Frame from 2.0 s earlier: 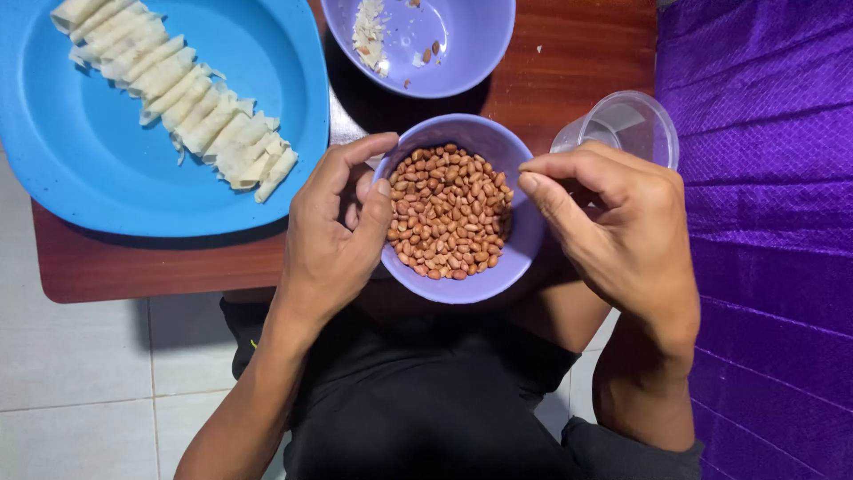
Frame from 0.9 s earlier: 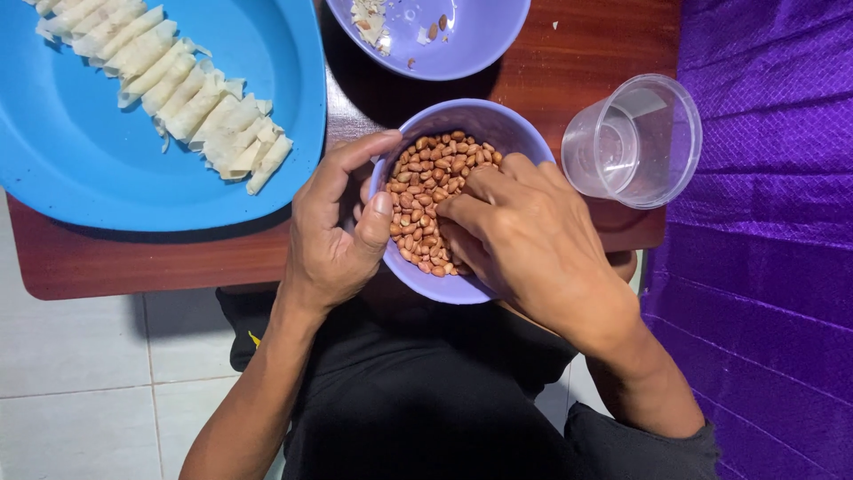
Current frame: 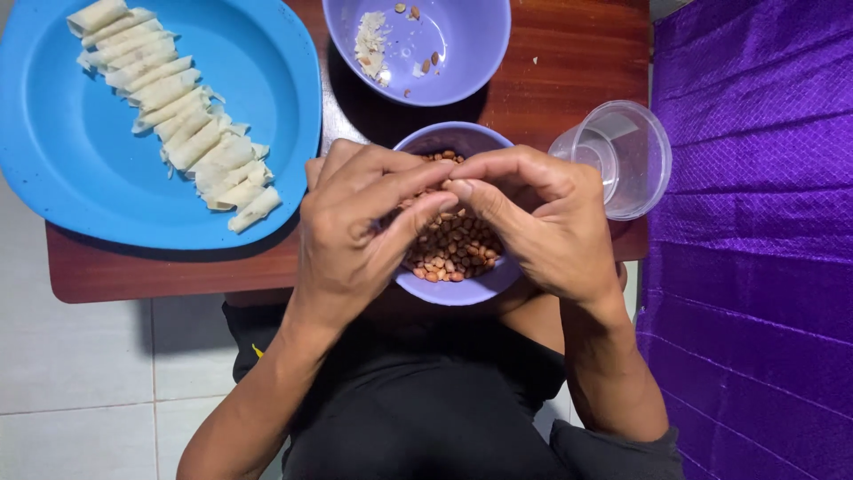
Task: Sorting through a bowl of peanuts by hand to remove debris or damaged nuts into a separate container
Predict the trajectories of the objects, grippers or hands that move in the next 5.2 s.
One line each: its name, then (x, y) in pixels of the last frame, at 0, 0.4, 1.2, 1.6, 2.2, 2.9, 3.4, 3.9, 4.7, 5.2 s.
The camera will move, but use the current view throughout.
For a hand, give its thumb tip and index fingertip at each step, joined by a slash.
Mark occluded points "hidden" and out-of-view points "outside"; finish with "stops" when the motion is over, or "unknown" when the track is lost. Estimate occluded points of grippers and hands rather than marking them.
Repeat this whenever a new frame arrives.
left hand: (450, 195)/(449, 163) (448, 175)/(447, 170) (421, 173)/(422, 164) (425, 214)/(456, 170) (409, 247)/(397, 193) (404, 242)/(398, 192) (400, 244)/(397, 192) (397, 247)/(362, 175) (393, 240)/(365, 179) (393, 239)/(366, 179)
right hand: (460, 185)/(456, 176) (458, 171)/(461, 171) (495, 55)/(482, 23) (571, 137)/(565, 121) (603, 157)/(577, 141) (489, 231)/(515, 223) (449, 233)/(432, 207) (557, 211)/(540, 179) (434, 206)/(426, 175) (556, 206)/(522, 197)

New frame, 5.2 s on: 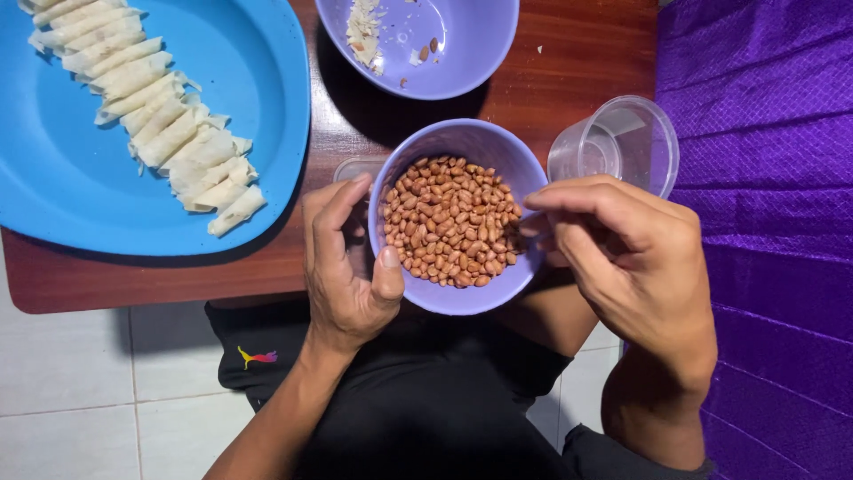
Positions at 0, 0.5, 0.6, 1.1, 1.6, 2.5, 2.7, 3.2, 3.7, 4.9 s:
left hand: (390, 249)/(360, 183) (392, 249)/(362, 183) (391, 250)/(362, 182) (392, 249)/(365, 183) (392, 249)/(365, 183) (390, 250)/(364, 185) (389, 249)/(363, 184) (453, 256)/(458, 229) (440, 265)/(452, 249) (464, 261)/(485, 199)
right hand: (566, 216)/(531, 206) (493, 266)/(490, 244) (461, 274)/(446, 239) (510, 282)/(492, 264) (618, 224)/(576, 204) (542, 216)/(512, 177) (588, 226)/(562, 205) (543, 240)/(557, 206) (547, 243)/(552, 218) (543, 243)/(549, 219)

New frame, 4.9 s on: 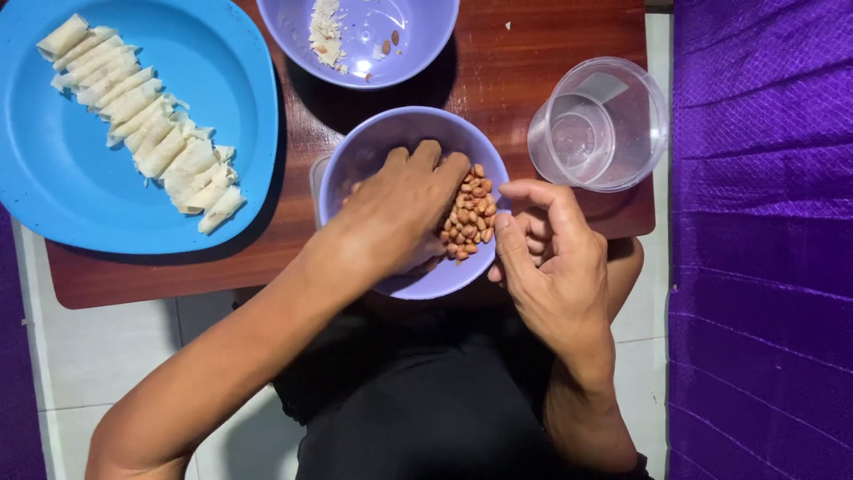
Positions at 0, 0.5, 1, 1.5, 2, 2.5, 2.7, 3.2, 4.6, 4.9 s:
left hand: (443, 243)/(455, 179) (432, 201)/(458, 156) (319, 166)/(324, 121) (325, 208)/(325, 158) (326, 208)/(332, 165) stops
right hand: (500, 215)/(505, 191) (502, 214)/(507, 191) (499, 218)/(508, 193) (393, 278)/(343, 197) (382, 188)/(393, 190) (492, 186)/(458, 175) (499, 191)/(489, 178) (498, 239)/(439, 190) (428, 229)/(441, 218) (467, 186)/(468, 165)

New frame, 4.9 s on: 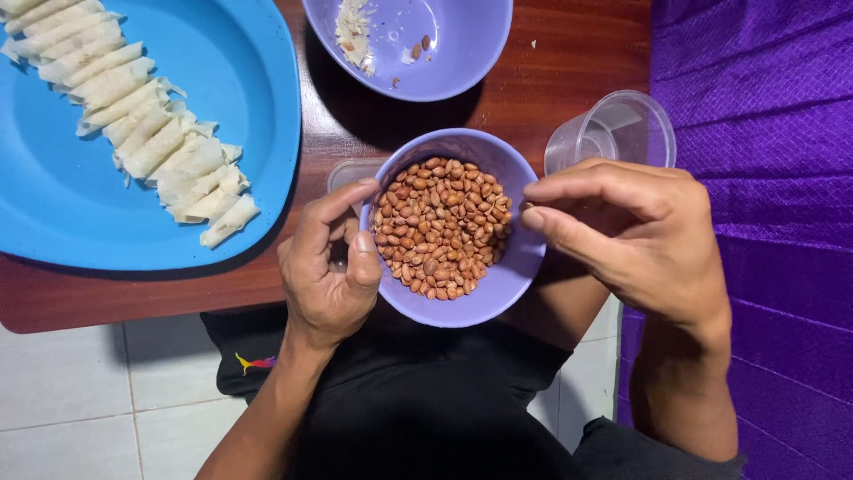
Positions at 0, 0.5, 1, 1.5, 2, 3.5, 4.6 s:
dark brown peanut: (526, 205) (509, 202) (377, 13) stops
right hand: (525, 218)/(529, 197) (523, 213)/(506, 177) (482, 38)/outside (469, 242)/(475, 213) (425, 234)/(410, 201) (455, 245)/(446, 228) (436, 265)/(399, 205)

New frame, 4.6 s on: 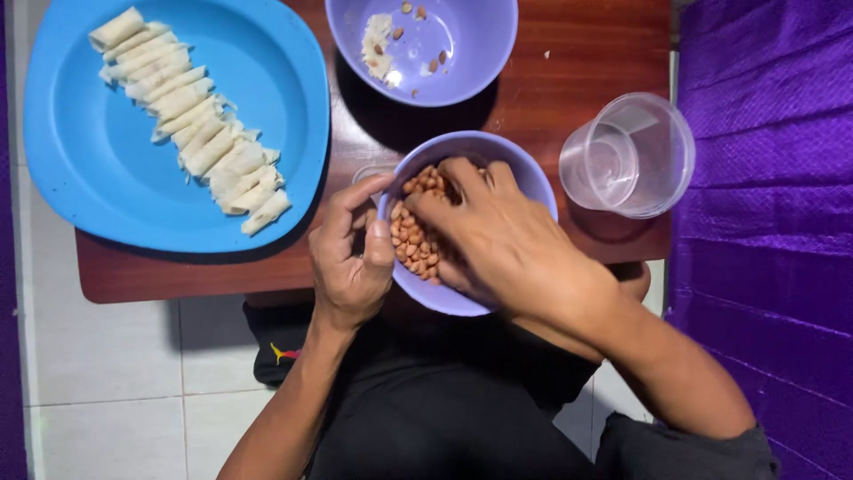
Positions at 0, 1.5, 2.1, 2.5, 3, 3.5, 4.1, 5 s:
right hand: (445, 258)/(411, 200) (424, 176)/(441, 188) (470, 199)/(461, 197) (474, 219)/(467, 189) (456, 248)/(450, 188) (458, 213)/(426, 199) (520, 211)/(463, 197) (430, 208)/(423, 183)

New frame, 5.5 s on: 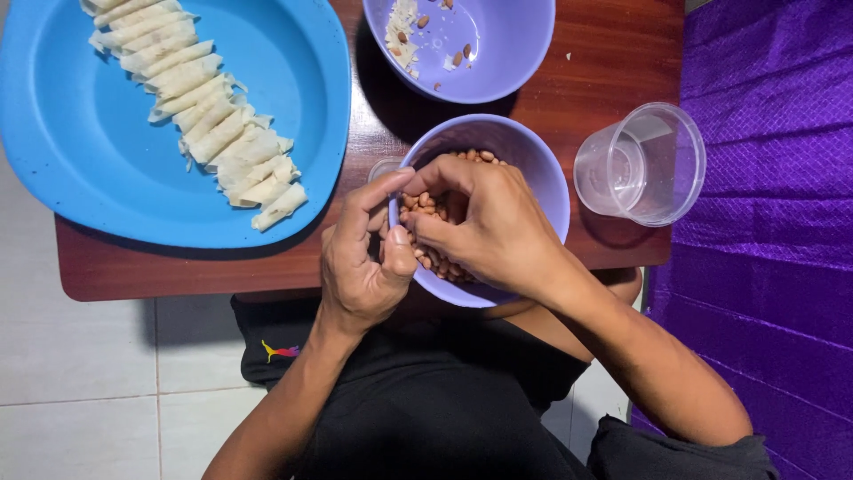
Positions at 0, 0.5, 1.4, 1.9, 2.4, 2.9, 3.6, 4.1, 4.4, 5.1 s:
right hand: (407, 218)/(410, 204) (419, 216)/(424, 211) (433, 196)/(439, 179) (564, 219)/(540, 194) (532, 256)/(472, 224) (642, 237)/(600, 228) (531, 262)/(516, 228) (466, 215)/(464, 192) (527, 239)/(491, 209) (605, 199)/(588, 188)

